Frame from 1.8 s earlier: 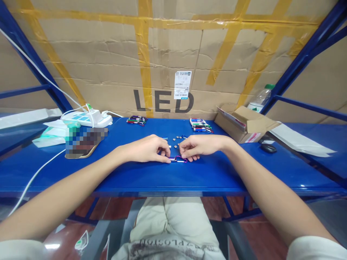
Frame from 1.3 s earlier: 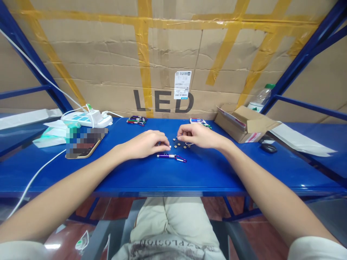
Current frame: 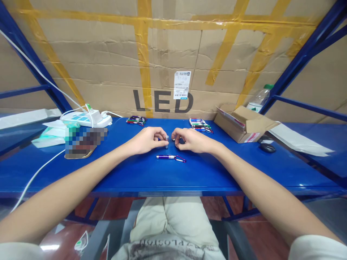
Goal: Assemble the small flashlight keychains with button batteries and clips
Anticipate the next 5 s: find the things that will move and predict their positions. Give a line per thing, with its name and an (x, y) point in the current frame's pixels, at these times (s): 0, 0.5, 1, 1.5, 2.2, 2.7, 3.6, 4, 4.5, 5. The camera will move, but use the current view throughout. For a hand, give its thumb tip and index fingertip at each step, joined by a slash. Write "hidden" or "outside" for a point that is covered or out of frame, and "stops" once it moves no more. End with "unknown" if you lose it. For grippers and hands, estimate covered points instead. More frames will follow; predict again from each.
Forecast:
left hand: (171, 144)/(166, 140) (174, 150)/(171, 145) (175, 151)/(170, 146) (176, 151)/(171, 146) (176, 150)/(170, 147) (175, 150)/(171, 146) (175, 149)/(170, 146) (174, 146)/(172, 144) (172, 146)/(171, 143) (170, 144)/(169, 142)
right hand: (180, 146)/(173, 141) (177, 142)/(170, 130) (176, 143)/(170, 130) (176, 143)/(169, 130) (176, 143)/(168, 127) (176, 143)/(167, 128) (174, 144)/(167, 130) (179, 134)/(174, 125) (183, 144)/(181, 141) (182, 145)/(180, 142)

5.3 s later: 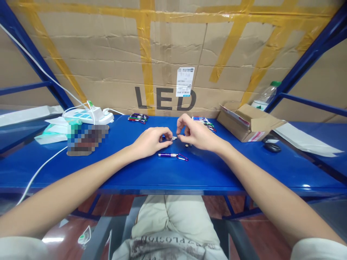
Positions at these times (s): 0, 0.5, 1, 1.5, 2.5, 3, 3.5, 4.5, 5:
silver button battery: (187, 145) (187, 145) (187, 145) (187, 145) (186, 145) (177, 137) (176, 139) hidden hidden
left hand: (173, 142)/(171, 140) (175, 144)/(172, 142) (174, 144)/(172, 142) (174, 143)/(173, 141) (174, 143)/(173, 140) (174, 144)/(173, 142) (174, 144)/(174, 142) (174, 141)/(175, 133) (174, 143)/(173, 138)
right hand: (182, 138)/(179, 129) (178, 139)/(176, 128) (178, 139)/(175, 128) (179, 137)/(176, 126) (188, 148)/(182, 143) (182, 139)/(175, 127) (180, 141)/(173, 128) (192, 142)/(194, 143) (189, 145)/(191, 145)

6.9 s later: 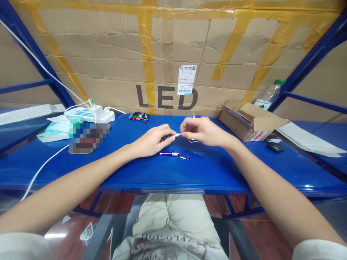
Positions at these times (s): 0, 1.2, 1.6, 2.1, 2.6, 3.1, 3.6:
flashlight end cap with clip: (190, 139) (183, 139) (183, 139) (182, 139) (181, 136) stops
left hand: (176, 138)/(178, 138) (174, 139)/(175, 140) (174, 139)/(173, 139) (173, 137)/(172, 137) (173, 135)/(173, 136) (173, 136)/(172, 135) (172, 134)/(171, 134)
right hand: (181, 135)/(184, 135) (176, 140)/(180, 139) (175, 140)/(180, 141) (174, 138)/(180, 137) (173, 133)/(178, 137) stops

